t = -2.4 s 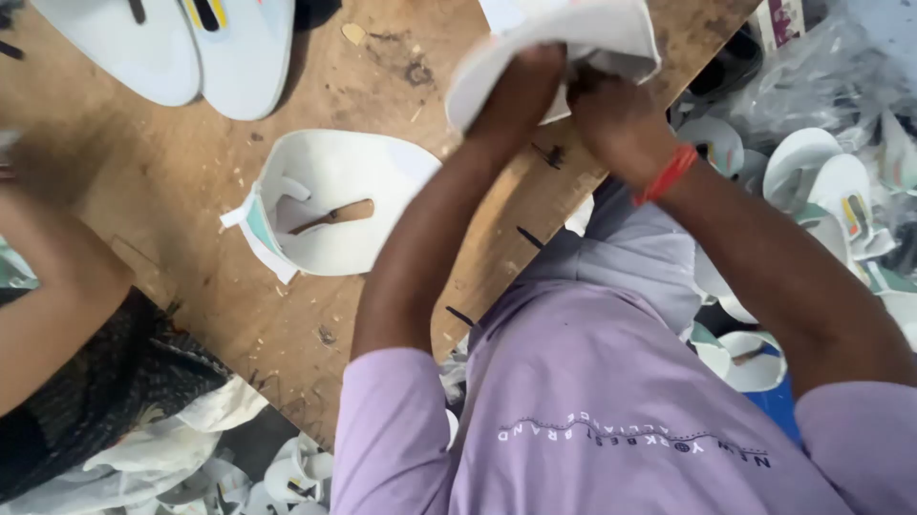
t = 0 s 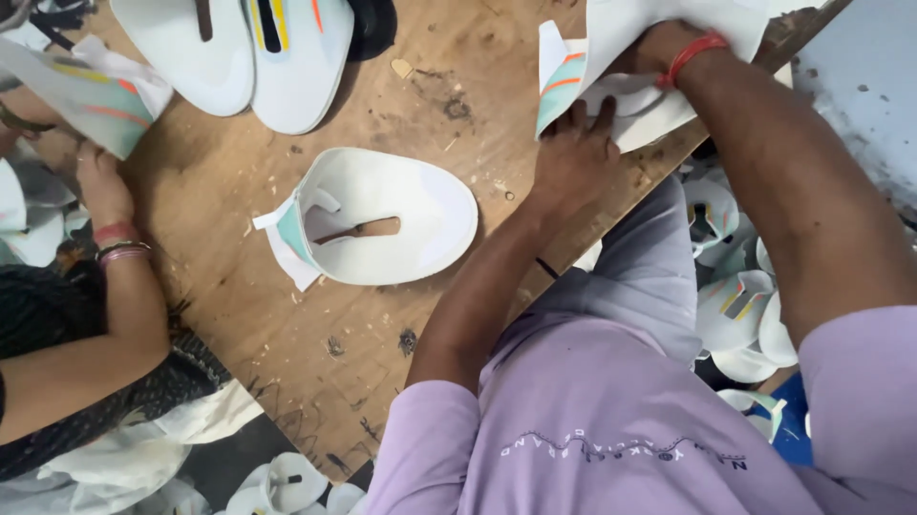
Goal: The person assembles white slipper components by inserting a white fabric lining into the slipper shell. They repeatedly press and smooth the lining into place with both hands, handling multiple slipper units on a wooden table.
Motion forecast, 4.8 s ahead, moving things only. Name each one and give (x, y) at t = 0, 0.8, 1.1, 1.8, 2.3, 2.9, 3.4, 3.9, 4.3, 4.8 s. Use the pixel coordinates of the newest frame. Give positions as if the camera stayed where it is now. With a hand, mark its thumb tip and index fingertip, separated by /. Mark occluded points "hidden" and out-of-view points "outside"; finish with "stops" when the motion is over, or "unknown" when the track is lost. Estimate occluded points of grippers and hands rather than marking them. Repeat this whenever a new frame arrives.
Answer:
white and mint shoe upper with orange stripes: (638, 57) (616, 106) (617, 109) (610, 86) (591, 90) (610, 103) (627, 99) (638, 135) (633, 114) (641, 111)
left hand: (612, 144)/(610, 96) (619, 139)/(607, 101) (607, 155)/(607, 135) (618, 119)/(626, 99) (556, 138)/(570, 122) (595, 115)/(596, 103) (606, 101)/(608, 94) (596, 107)/(629, 95) (615, 133)/(632, 108) (638, 148)/(641, 130)
right hand: (614, 52)/(604, 16) (613, 121)/(605, 97) (613, 134)/(605, 104) (620, 147)/(622, 112) (620, 150)/(617, 103) (618, 151)/(609, 106) (625, 143)/(620, 107) (637, 139)/(621, 96) (635, 126)/(632, 94) (588, 153)/(591, 98)

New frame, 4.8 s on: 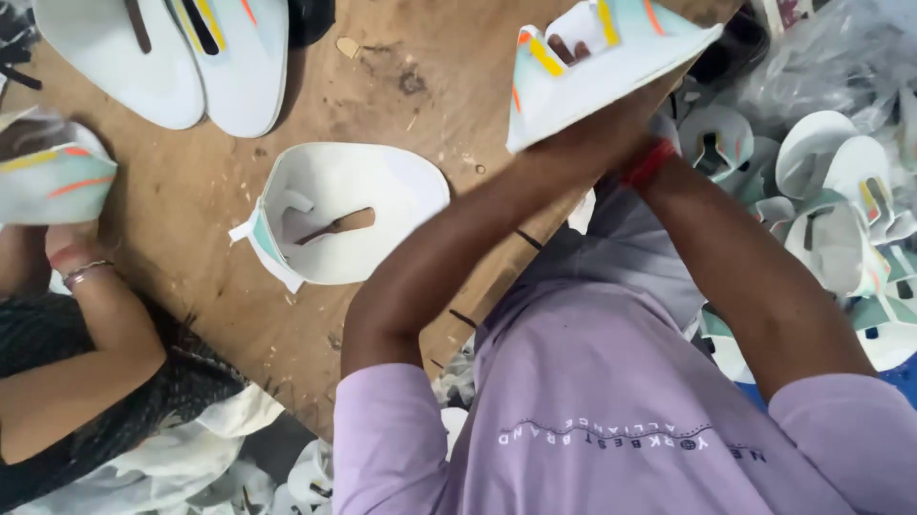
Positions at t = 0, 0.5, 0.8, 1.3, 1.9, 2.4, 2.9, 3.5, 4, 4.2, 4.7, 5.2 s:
white and mint shoe upper with orange stripes: (595, 72) (470, 96) (495, 99) (502, 96) (519, 99) (521, 103) (497, 113) (604, 65) (568, 67) (610, 52) (615, 68) (616, 74)
left hand: (599, 111)/(601, 90) (494, 99)/(495, 77) (527, 117)/(517, 65) (539, 99)/(531, 71) (521, 132)/(520, 87) (534, 128)/(528, 78) (570, 159)/(571, 113) (545, 113)/(533, 76) (528, 86)/(534, 49) (527, 103)/(535, 65) (531, 108)/(536, 95) (531, 117)/(542, 92)
right hand: (544, 126)/(535, 68) (538, 132)/(507, 84) (525, 118)/(511, 88) (545, 95)/(544, 70) (555, 127)/(549, 87) (543, 122)/(537, 99) (555, 101)/(546, 63) (564, 104)/(529, 77) (587, 76)/(596, 63) (554, 87)/(541, 59) (555, 92)/(552, 58) (554, 83)/(548, 54)

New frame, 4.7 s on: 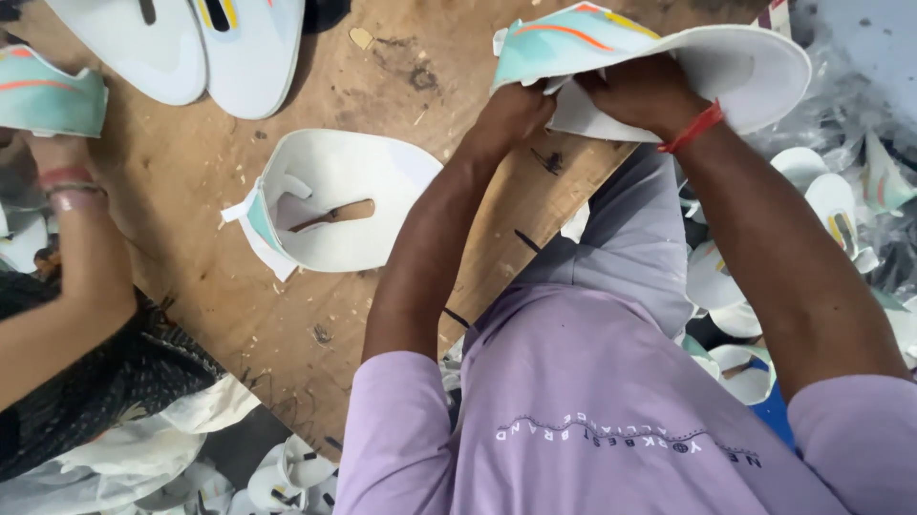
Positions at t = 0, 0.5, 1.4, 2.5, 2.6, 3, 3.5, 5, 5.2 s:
white and mint shoe upper with orange stripes: (645, 64) (647, 72) (635, 109) (739, 83) (816, 135) (758, 275) stops
white and mint shoe upper with orange stripes: (251, 51) (251, 51) (251, 51) (251, 51) (251, 51) outside outside (473, 51) (565, 27)
left hand: (550, 100)/(555, 88) (553, 107)/(565, 83) (595, 186)/(586, 109) (630, 67)/(642, 29) (633, 35)/(638, 19) outside outside (549, 106)/(539, 51) (544, 98)/(531, 64)
right hand: (581, 84)/(581, 49) (582, 74)/(579, 43) (603, 178)/(591, 170) (527, 203)/(516, 180) (532, 198)/(525, 181) (524, 168)/(523, 159) (555, 148)/(577, 106) (539, 87)/(527, 73) (594, 63)/(578, 38)

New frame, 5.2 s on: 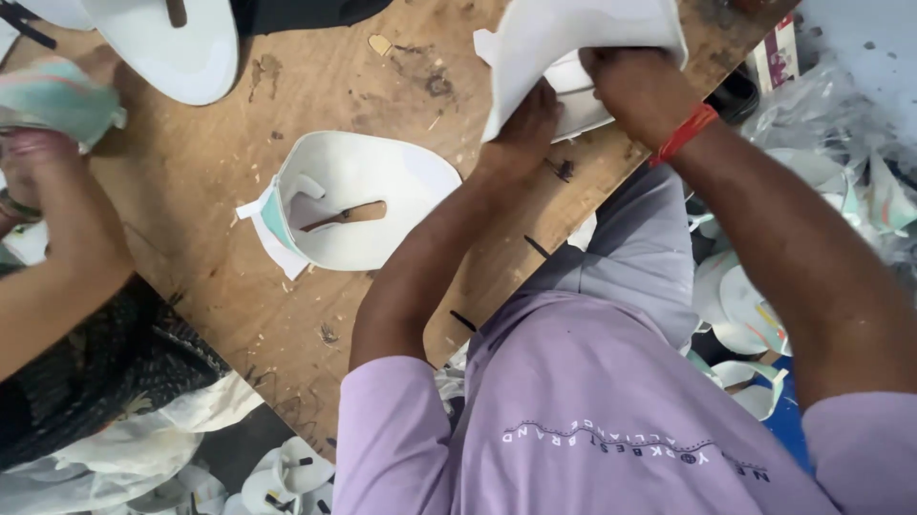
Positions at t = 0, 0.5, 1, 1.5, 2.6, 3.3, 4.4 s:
white and mint shoe upper with orange stripes: (580, 50) (599, 54) (604, 48) (614, 37) (643, 75) (590, 75) (642, 109)
left hand: (555, 115)/(543, 81) (586, 110)/(578, 55) (591, 105)/(586, 54) (605, 113)/(596, 86) (615, 91)/(619, 66) (567, 124)/(569, 114) (617, 99)/(635, 81)
right hand: (607, 84)/(592, 59) (589, 76)/(607, 64) (571, 34)/(560, 24) (602, 76)/(597, 48) (617, 123)/(617, 88) (607, 128)/(596, 80) (622, 113)/(622, 62)

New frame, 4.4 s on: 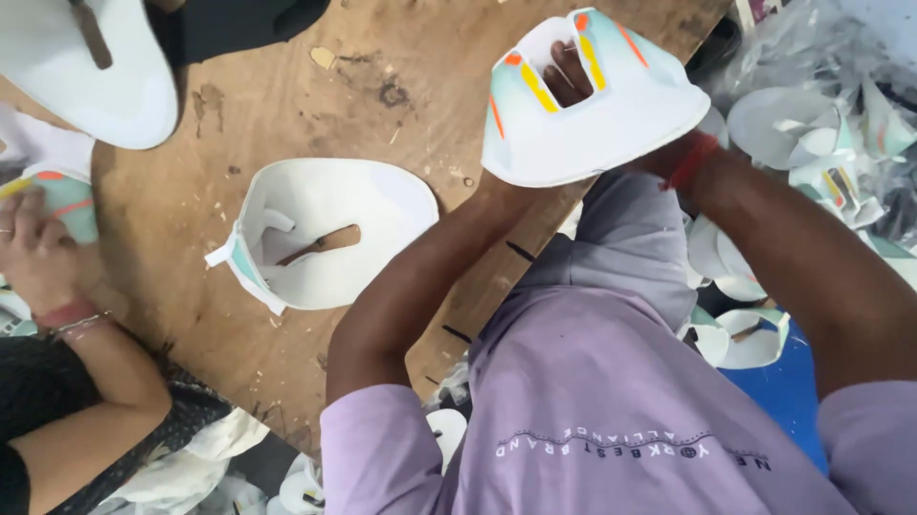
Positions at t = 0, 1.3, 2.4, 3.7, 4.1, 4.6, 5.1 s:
white and mint shoe upper with orange stripes: (587, 103) (466, 96) (503, 92) (505, 56) (589, 69) (588, 77) (589, 79)
left hand: (563, 94)/(579, 73) (496, 92)/(495, 59) (526, 119)/(517, 59) (547, 117)/(514, 65) (539, 140)/(514, 47) (509, 114)/(518, 67) (510, 103)/(520, 72)
right hand: (570, 109)/(561, 56) (528, 105)/(509, 72) (542, 142)/(533, 95) (558, 121)/(538, 108) (553, 105)/(534, 86) (532, 87)/(523, 57) (519, 82)/(522, 54)

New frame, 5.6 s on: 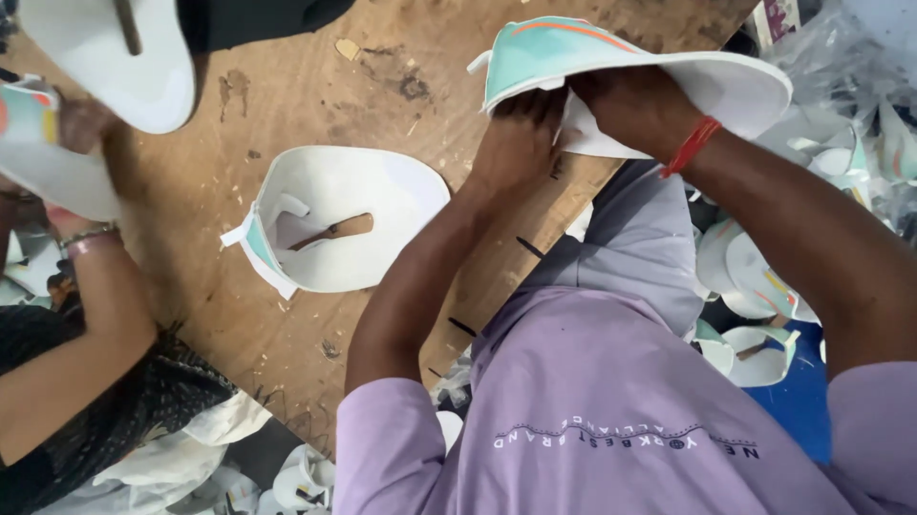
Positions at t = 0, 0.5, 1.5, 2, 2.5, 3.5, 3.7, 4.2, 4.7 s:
white and mint shoe upper with orange stripes: (628, 79) (608, 87) (720, 102) (812, 197) hidden hidden hidden hidden hidden
white and mint shoe upper with orange stripes: hidden hidden hidden hidden hidden (511, 100) (485, 86) (486, 67) (516, 64)
white and mint shoe upper with orange stripes: hidden hidden hidden hidden hidden (355, 135) (277, 137) stops
left hand: (568, 143)/(560, 83) (581, 179)/(553, 95) (613, 90)/(614, 27) unknown
right hand: (590, 90)/(568, 66) (569, 158)/(560, 142) (520, 182)/(505, 161) (572, 123)/(568, 101) (563, 121)/(562, 96) (553, 169)/(576, 160) (524, 136)/(511, 119) (519, 90)/(508, 71) (530, 110)/(520, 98)

